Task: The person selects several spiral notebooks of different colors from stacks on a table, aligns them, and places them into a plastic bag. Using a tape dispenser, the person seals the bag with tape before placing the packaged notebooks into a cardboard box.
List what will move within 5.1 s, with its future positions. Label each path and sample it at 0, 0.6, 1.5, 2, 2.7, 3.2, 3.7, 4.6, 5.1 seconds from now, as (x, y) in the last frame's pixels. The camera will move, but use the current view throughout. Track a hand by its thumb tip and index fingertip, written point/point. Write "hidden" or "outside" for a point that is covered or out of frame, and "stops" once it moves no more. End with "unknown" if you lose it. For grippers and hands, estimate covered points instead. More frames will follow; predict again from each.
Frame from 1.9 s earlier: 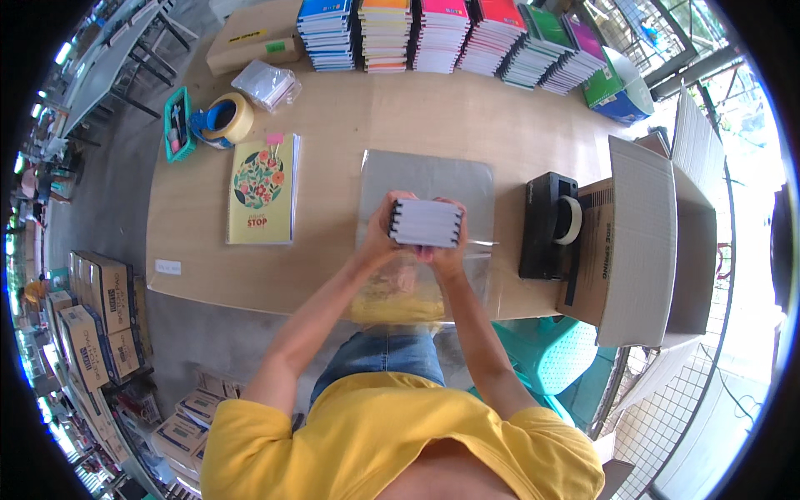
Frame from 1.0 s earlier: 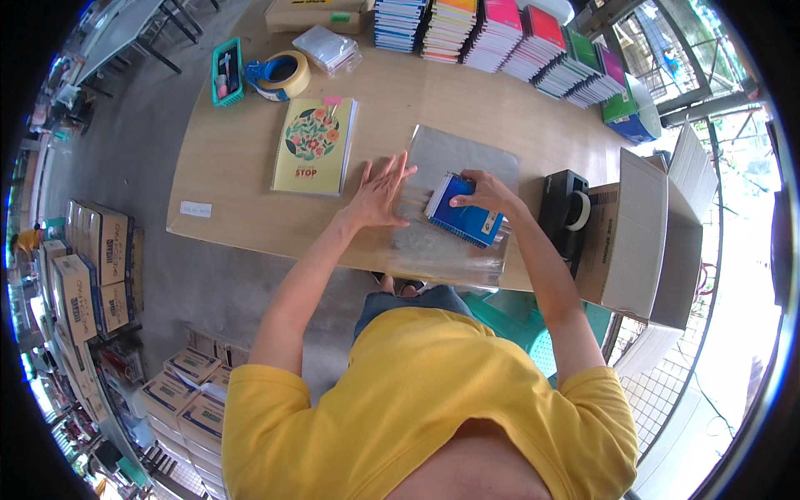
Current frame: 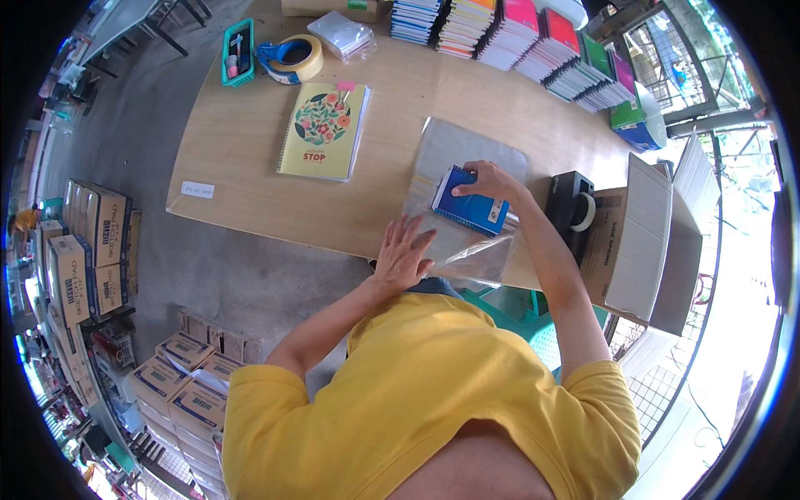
clear plastic wrapping sheet: (465, 203) (465, 202) (468, 204) (468, 221) (467, 212) (465, 189) stops
left hand: (428, 262)/(432, 232) (429, 261)/(441, 234) (429, 273)/(437, 259) (441, 243)/(437, 232) (450, 211)/(449, 204) (408, 190)/(408, 162) (472, 254)/(492, 224) (465, 261)/(489, 232) (462, 259)/(489, 232)
right hand: (452, 194)/(464, 178) (453, 192)/(464, 176) (467, 280)/(473, 262) (501, 270)/(510, 260) (492, 242)/(496, 231) (514, 218)/(514, 214) (525, 202)/(526, 204) (492, 162)/(492, 159) (487, 162)/(492, 154)

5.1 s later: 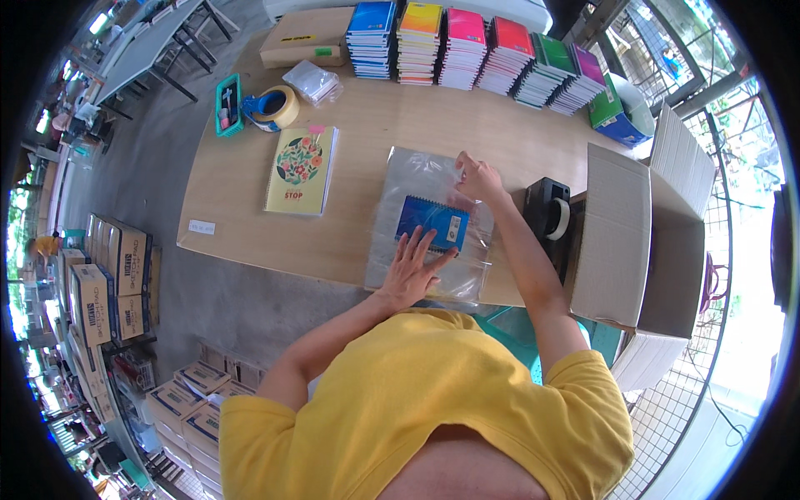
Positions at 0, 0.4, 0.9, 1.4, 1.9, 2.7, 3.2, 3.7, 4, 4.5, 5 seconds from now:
clear plastic wrapping sheet: (435, 210) (434, 210) (433, 211) (430, 213) (432, 218) (429, 224) (435, 223) (435, 226) stops
left hand: (436, 280)/(456, 251) (435, 279)/(457, 251) (439, 273)/(449, 235) (438, 270)/(446, 235) (441, 265)/(448, 232) (442, 251)/(437, 219) (449, 244)/(437, 213) (422, 244)/(434, 222) (427, 251)/(437, 226) (436, 270)/(456, 237) (434, 272)/(457, 238)
right hand: (458, 183)/(462, 174) (457, 175)/(456, 167) (452, 178)/(453, 174) (452, 181)/(450, 175) (453, 187)/(446, 183) (443, 228)/(438, 225) (440, 234)/(437, 228) (439, 254)/(442, 227) (440, 256)/(462, 226) (546, 260)/(561, 258) (539, 273)/(534, 274)

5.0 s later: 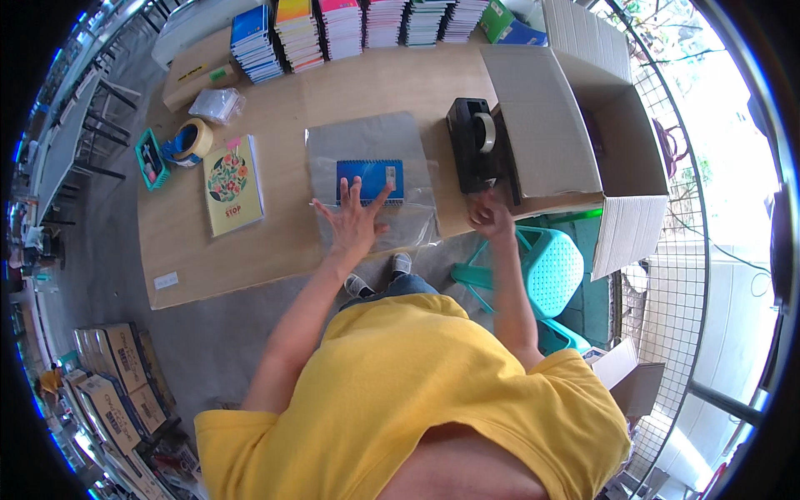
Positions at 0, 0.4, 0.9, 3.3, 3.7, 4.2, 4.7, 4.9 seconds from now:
left hand: (384, 228)/(390, 185) (382, 231)/(385, 189) (370, 227)/(364, 185) (342, 217)/(372, 190) (341, 214)/(372, 189) (338, 222)/(377, 194) (349, 210)/(373, 175) (372, 162)/(369, 134)
right hand: (487, 190)/(483, 193) (367, 189)/(375, 185) (384, 191)/(392, 161) (385, 146)/(375, 131) (405, 167)/(393, 166) (382, 175)/(376, 171) (370, 185)/(375, 126) (365, 182)/(373, 123)

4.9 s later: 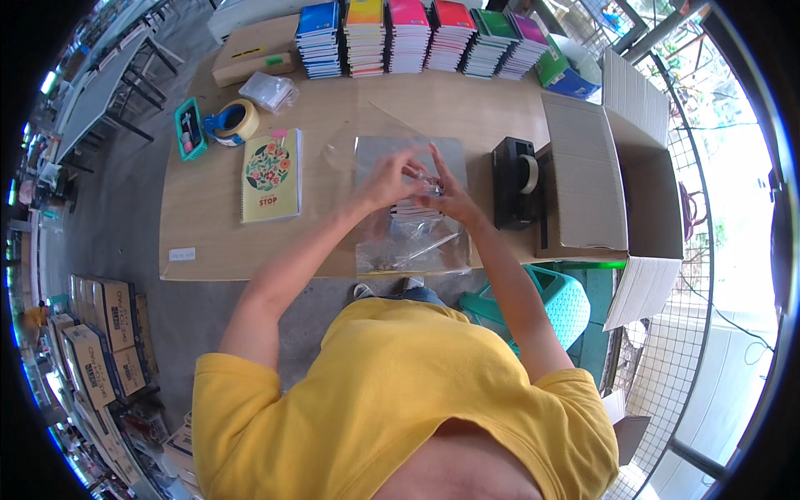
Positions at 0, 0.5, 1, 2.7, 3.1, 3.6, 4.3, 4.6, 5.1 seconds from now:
stack of small spiral notebooks with blue cover: (416, 201) (420, 203) (418, 200) (424, 204) (426, 203) (426, 204) (421, 207) (433, 194) (417, 209)
clear plastic wrapping sheet: (412, 192) (417, 196) (417, 193) (424, 202) (425, 200) (422, 199) (415, 202) (435, 196) (413, 207)
left hand: (430, 185)/(430, 157) (421, 203)/(410, 155) (423, 225)/(418, 209) (412, 207)/(414, 203) (412, 206)/(415, 203) (415, 207)/(418, 204) (430, 218)/(452, 164) (412, 218)/(399, 162) (387, 198)/(418, 173)
right hand: (416, 202)/(433, 145) (421, 203)/(436, 147) (419, 201)/(430, 150) (535, 203)/(532, 205) (502, 239)/(497, 242) (437, 215)/(440, 225) (422, 251)/(434, 243) (420, 230)/(428, 199) (458, 211)/(449, 194)

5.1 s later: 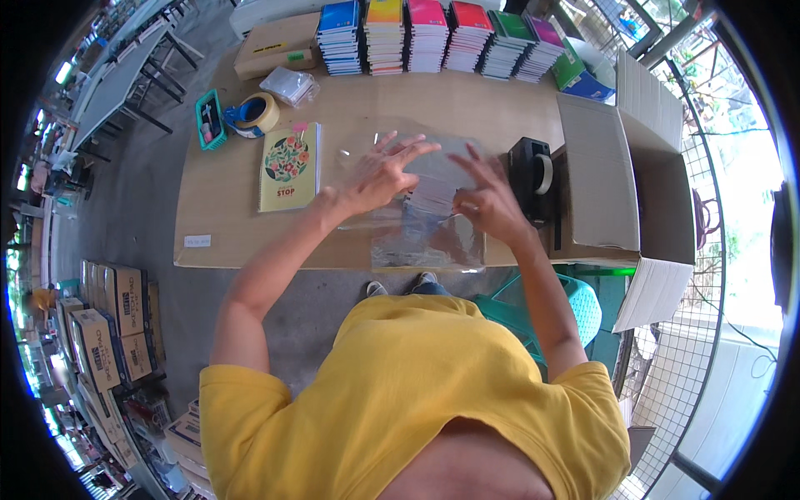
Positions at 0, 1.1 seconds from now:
left hand: (399, 191)/(431, 166) (431, 227)/(431, 203)
right hand: (469, 206)/(461, 188) (472, 173)/(477, 162)

